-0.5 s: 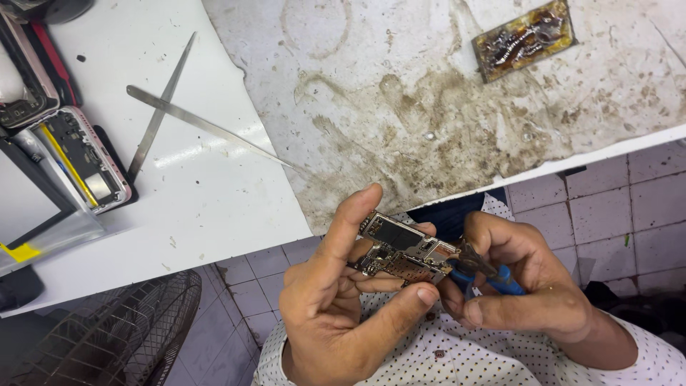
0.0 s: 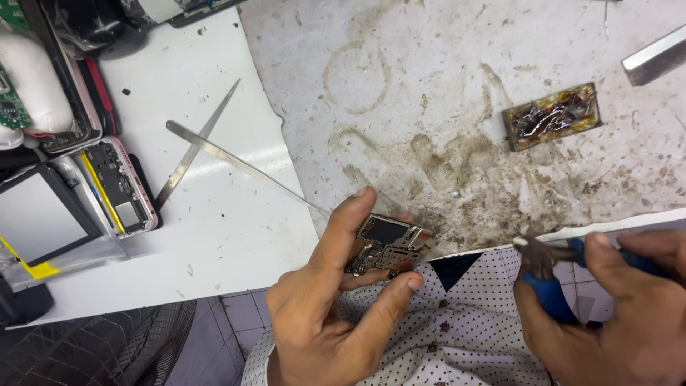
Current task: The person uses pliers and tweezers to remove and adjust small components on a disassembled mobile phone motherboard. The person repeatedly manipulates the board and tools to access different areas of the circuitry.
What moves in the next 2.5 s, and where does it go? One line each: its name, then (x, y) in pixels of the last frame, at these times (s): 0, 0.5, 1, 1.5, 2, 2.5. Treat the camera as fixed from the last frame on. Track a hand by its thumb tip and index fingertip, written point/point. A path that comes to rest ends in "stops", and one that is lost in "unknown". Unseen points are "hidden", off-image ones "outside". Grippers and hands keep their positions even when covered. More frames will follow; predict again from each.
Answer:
small phone motherboard: (388, 246) (374, 233) (369, 235) (375, 236) (393, 259) (407, 287)
blue-handled cutting pliers: (555, 270) outside outside (677, 45) (678, 20) (678, 20)
left hand: (411, 276)/(365, 189) (393, 269)/(354, 168) (391, 285)/(355, 163) (399, 277)/(367, 173) (412, 289)/(379, 225) (440, 310)/(431, 253)
right hand: (547, 262)/(586, 230) (602, 195)/(638, 159) (624, 120)/(629, 130) (653, 131)/outside (429, 264)/(430, 234) (481, 147)/(494, 127)

